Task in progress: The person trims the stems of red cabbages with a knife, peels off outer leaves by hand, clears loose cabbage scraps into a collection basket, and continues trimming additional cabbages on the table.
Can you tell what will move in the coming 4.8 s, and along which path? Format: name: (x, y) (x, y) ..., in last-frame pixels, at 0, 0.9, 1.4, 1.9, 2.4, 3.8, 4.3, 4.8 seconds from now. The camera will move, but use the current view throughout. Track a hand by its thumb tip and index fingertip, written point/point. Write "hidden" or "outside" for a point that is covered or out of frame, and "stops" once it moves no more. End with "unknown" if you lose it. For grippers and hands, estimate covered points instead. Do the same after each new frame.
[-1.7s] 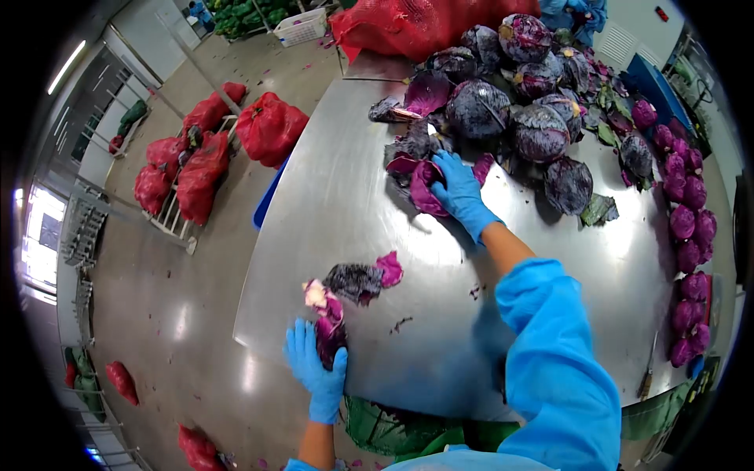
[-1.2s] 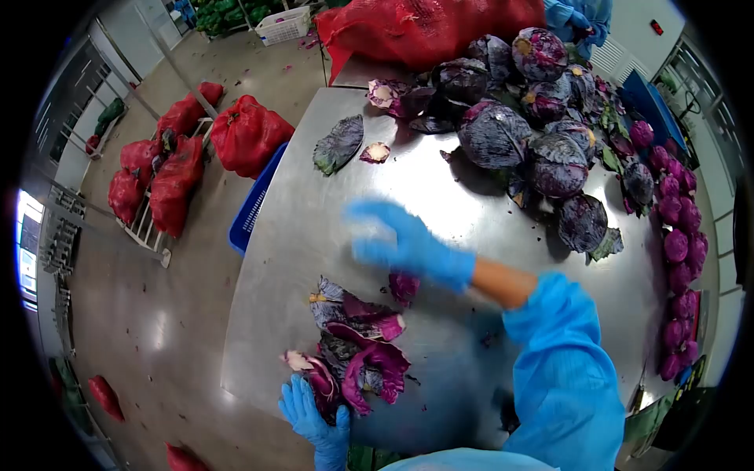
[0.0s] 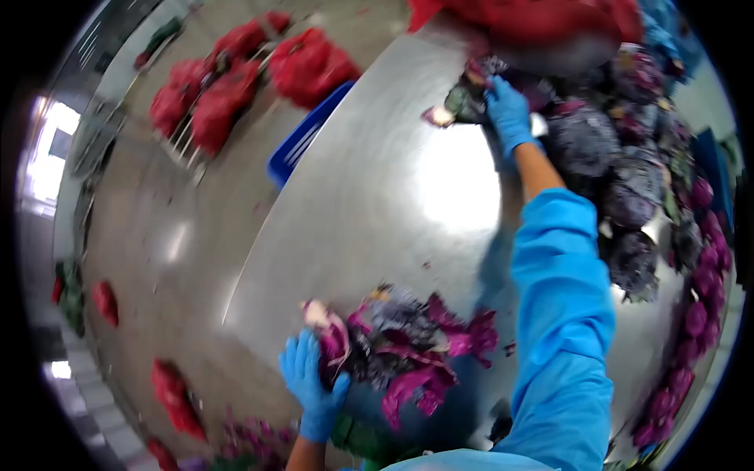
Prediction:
pile of purple cabbage leaves: (401, 347) (401, 347) (401, 347) (401, 347) (401, 347) (419, 335) (385, 406) (381, 395)
bunch of dark cabbage scraps with stem: (474, 92) (426, 125) (390, 153) (315, 207) (270, 282) (520, 301) (415, 396) hidden
small dark cabbage leaf: hidden (361, 309) (361, 309) (361, 309) (361, 309) (361, 309) (361, 309) (495, 438)
left hand: (348, 373)/(311, 341) (343, 376)/(294, 349) (342, 372)/(306, 347) (303, 354)/(246, 330) (276, 334)/(227, 320) (437, 365)/(416, 303) (381, 447)/(362, 433) (437, 462)/(429, 432)
right hand: (478, 91)/(482, 77) (294, 305)/(273, 290) (333, 195)/(347, 140) (292, 254)/(284, 239) (270, 340)/(246, 324) (473, 371)/(485, 309) (402, 450)/(383, 432) (477, 455)/(520, 425)

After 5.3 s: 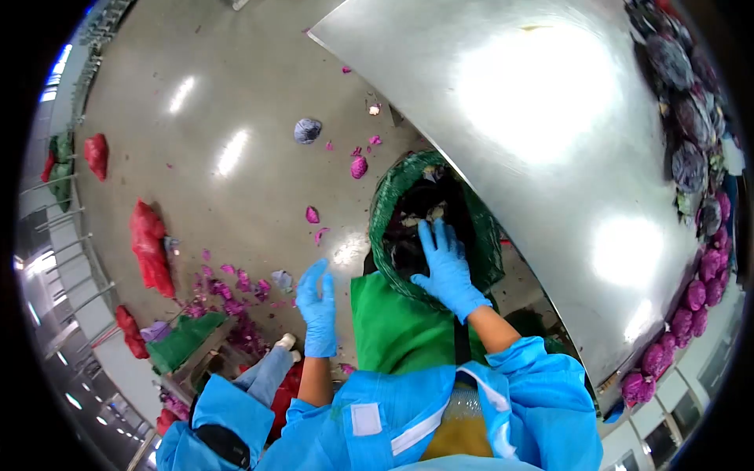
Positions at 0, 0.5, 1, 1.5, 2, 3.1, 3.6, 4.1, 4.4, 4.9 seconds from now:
knife with wooden handle: (615, 373) (615, 373) (615, 373) (615, 373) (615, 373) (646, 365) (653, 316) (664, 285) (669, 268) (675, 241)
red cabbage head: (689, 167) (689, 167) (689, 167) (689, 167) (689, 167) (682, 179) (649, 261) (650, 278) (645, 266) (643, 269)
green mesh waste basket: (434, 224) (435, 219) (427, 227) (446, 246) stops
long dark cabbage leaf: hidden hidden hidden hidden hidden hidden hidden hidden (665, 234) (664, 249)
left hand: (331, 278)/(325, 265) (335, 298)/(336, 295) (333, 293)/(336, 288) (371, 350)/(368, 344) (379, 322)/(377, 305) (703, 199)/(695, 175) (645, 291)/(673, 254) (654, 312)/(682, 273) (651, 300)/(682, 272) (651, 316)/(675, 276)
right hand: (416, 277)/(425, 221) (414, 268)/(430, 244) (419, 260)/(424, 236) (522, 401)/(528, 386) (591, 390)/(604, 383) (634, 380)/(637, 359) (649, 322)/(653, 305) (666, 257)/(661, 262) (658, 242)/(655, 249) (653, 254)/(651, 249)

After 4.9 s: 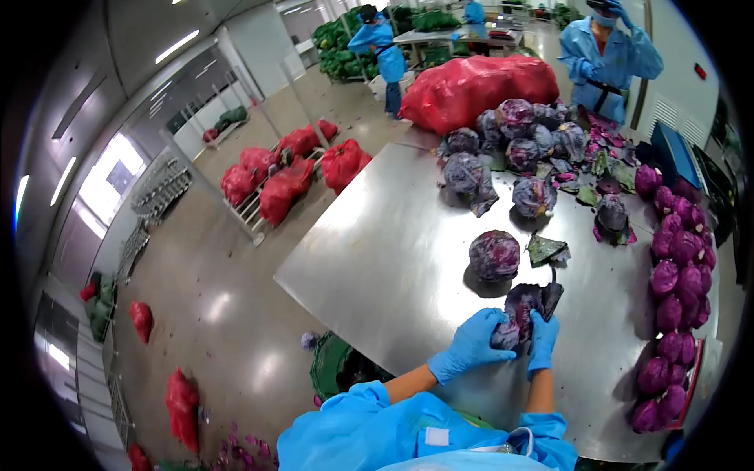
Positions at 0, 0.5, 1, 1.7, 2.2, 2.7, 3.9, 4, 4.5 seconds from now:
knife with wooden handle: (554, 283) (578, 306) hidden hidden (553, 298) (497, 320) (500, 336) (493, 344) (475, 348)
red cabbage head: (508, 330) (491, 336) (492, 333) (486, 335) (461, 342) (471, 342) (463, 353) stops
long dark cabbage leaf: (540, 299) (560, 310) (566, 316) stops
round dark cabbage leaf with stem: hidden hidden hidden (518, 331) (532, 306) (542, 276) stops
left hand: (508, 354)/(506, 310) (496, 353)/(490, 306) (506, 347)/(490, 306) (495, 350)/(489, 306) (473, 349)/(464, 313) (484, 356)/(471, 314) (471, 373)/(462, 325) (464, 376)/(458, 325) (472, 378)/(455, 331)
right hand: (530, 311)/(534, 310) (566, 318)/(577, 313) (517, 359)/(520, 360) (514, 353)/(514, 351) (539, 310)/(551, 304) (495, 332)/(505, 318) (497, 356)/(498, 347) (491, 362)/(494, 350) (475, 365)/(494, 346)

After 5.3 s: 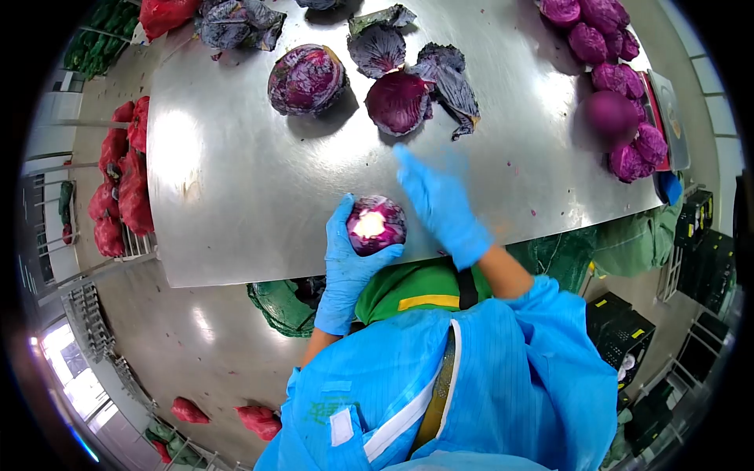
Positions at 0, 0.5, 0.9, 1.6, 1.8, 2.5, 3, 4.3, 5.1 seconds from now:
knife with wooden handle: (371, 195) (378, 196) (424, 157) (412, 96) (427, 89) (412, 147) hidden (396, 162) (435, 140)
red cabbage head: (376, 225) (384, 214) (393, 222) (386, 207) (394, 200) (389, 189) (391, 181) (385, 168) (392, 186)
narrow magenta cabbage leaf: hidden hidden (413, 176) (398, 152) (414, 139) (485, 101) stops
left hand: (399, 251)/(343, 199) (411, 235)/(357, 183) (414, 251)/(368, 199) (404, 228)/(356, 192) (410, 220)/(366, 184) (405, 218)/(362, 157) (407, 212)/(373, 148) (409, 194)/(361, 141) (408, 211)/(372, 151)
right hand: (397, 178)/(406, 140) (397, 212)/(405, 175) (413, 174)/(414, 182) (396, 121)/(402, 125) (415, 117)/(423, 116) (401, 184)/(403, 162) (418, 160)/(424, 156) (417, 181)/(423, 179) (416, 163)/(423, 150)

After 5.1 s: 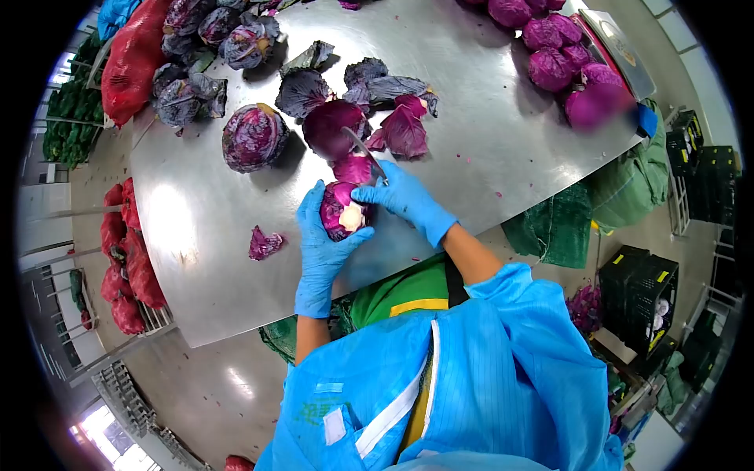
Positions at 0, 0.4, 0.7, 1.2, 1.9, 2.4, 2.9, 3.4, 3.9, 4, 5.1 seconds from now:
knife with wooden handle: (369, 158) (345, 175) (325, 190) (323, 206) (320, 230) (343, 190) (334, 216) hidden hidden hidden hidden
red cabbage head: (344, 211) (338, 226) (330, 223) (342, 223) (331, 233) (333, 232) (338, 228) (341, 241) (350, 253) (341, 249) (340, 222)
left hand: (367, 229)/(317, 186) (347, 229)/(311, 201) (343, 229)/(306, 201) (355, 232)/(316, 202) (344, 247)/(307, 206) (349, 242)/(304, 211) (358, 236)/(312, 208) (357, 253)/(302, 205) (369, 272)/(316, 221) (354, 261)/(308, 222) (369, 230)/(311, 204)
right hand: (355, 185)/(363, 170) (362, 172)/(373, 166) (341, 220)/(338, 192) (350, 201)/(346, 185) (342, 213)/(335, 200) (348, 231)/(349, 197) (359, 219)/(350, 195) (349, 232)/(339, 208) (369, 150)/(373, 134) (358, 175)/(361, 148) (355, 216)/(352, 189)

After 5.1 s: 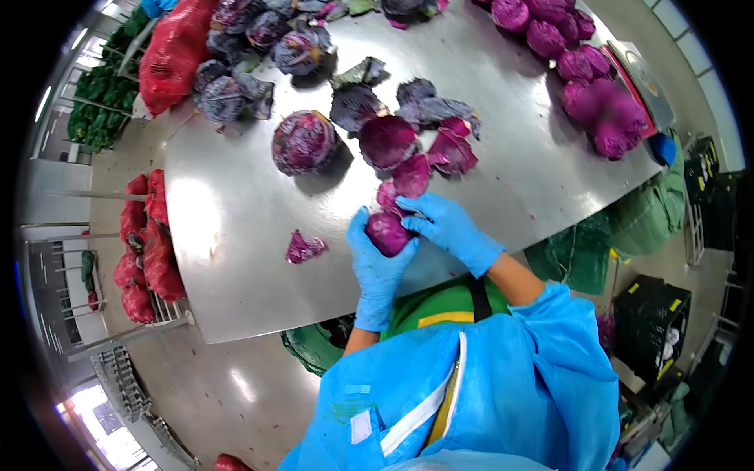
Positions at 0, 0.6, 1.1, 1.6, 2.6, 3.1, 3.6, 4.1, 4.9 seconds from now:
knife with wooden handle: hidden hidden (380, 228) (412, 194) (375, 242) (390, 211) (399, 205) (392, 245) (409, 213)
red cabbage head: (389, 232) (373, 236) (377, 234) (382, 243) (376, 244) (389, 254) (379, 247) (384, 263) (392, 260)
left hand: (415, 242)/(362, 212) (389, 246)/(340, 224) (406, 245)/(353, 222) (407, 258)/(349, 232) (403, 258)/(354, 223) (408, 275)/(356, 234) (397, 268)/(359, 235) (406, 279)/(359, 239) (410, 284)/(373, 231)
right hand: (405, 227)/(403, 201) (447, 205)/(456, 181) (400, 241)/(407, 217) (414, 221)/(421, 217) (397, 246)/(393, 215) (397, 236)/(394, 215) (391, 234)/(398, 223) (414, 247)/(406, 228) (398, 248)/(406, 243)

